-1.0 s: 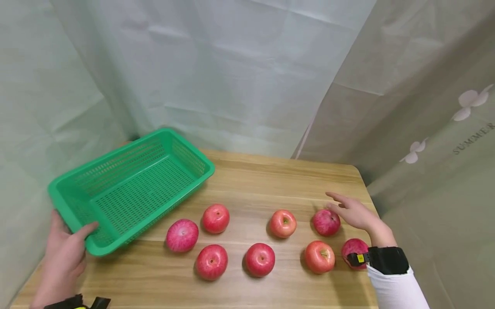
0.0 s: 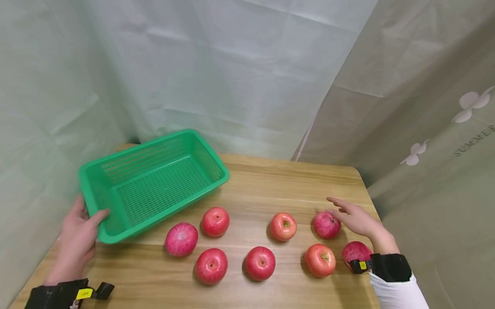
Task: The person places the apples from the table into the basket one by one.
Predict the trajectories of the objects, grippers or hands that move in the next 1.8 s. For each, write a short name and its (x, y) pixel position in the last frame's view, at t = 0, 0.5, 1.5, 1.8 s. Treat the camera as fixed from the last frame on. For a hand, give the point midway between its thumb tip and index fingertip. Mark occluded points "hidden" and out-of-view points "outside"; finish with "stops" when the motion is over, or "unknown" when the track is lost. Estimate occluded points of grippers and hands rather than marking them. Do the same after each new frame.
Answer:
green plastic basket: (154, 185) (168, 181) (207, 172) (222, 171)
left hand: (89, 198) (103, 188) (145, 167) (163, 163)

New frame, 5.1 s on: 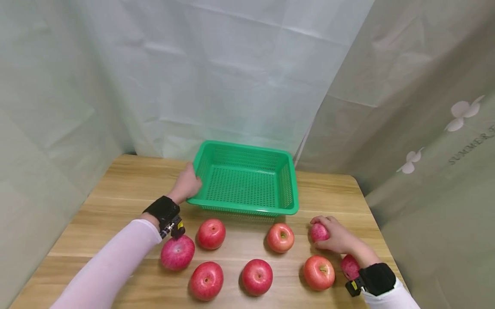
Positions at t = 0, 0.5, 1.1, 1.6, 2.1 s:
dark red apple: (321, 233) (320, 231) (324, 213) (313, 182) (287, 171)
right hand: (305, 236) (305, 234) (311, 212) (302, 182) (274, 171)

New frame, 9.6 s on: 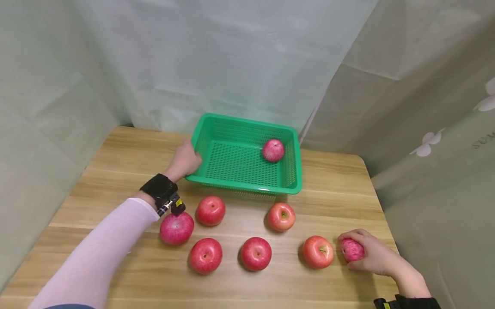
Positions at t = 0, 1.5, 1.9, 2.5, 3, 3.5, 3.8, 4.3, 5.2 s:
dark red apple: (354, 249) (354, 247) (353, 249) (351, 247) (351, 247) (353, 246) (355, 245) (358, 242) (353, 228)
right hand: (335, 256) (335, 251) (339, 249) (332, 248) (332, 247) (334, 248) (336, 246) (339, 241) (334, 227)

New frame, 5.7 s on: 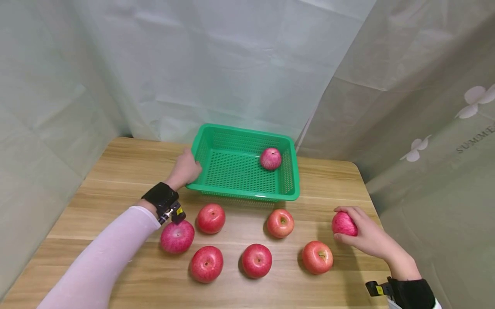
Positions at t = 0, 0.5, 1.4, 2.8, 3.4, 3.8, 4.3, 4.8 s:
dark red apple: (345, 224) (333, 210) (315, 191) (286, 175) (277, 175) (274, 177) (271, 180) (271, 182)
right hand: (327, 223) (316, 209) (299, 188) (269, 175) (261, 174) (257, 178) (254, 182) (255, 184)

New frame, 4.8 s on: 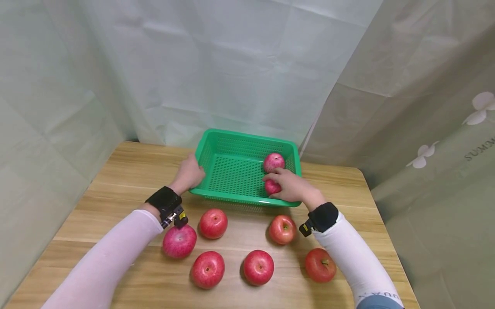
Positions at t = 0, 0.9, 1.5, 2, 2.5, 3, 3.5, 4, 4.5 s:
right hand: (258, 189) (258, 191) (257, 191) (258, 187) (277, 190) (305, 203) (314, 220) (318, 234) (314, 252)

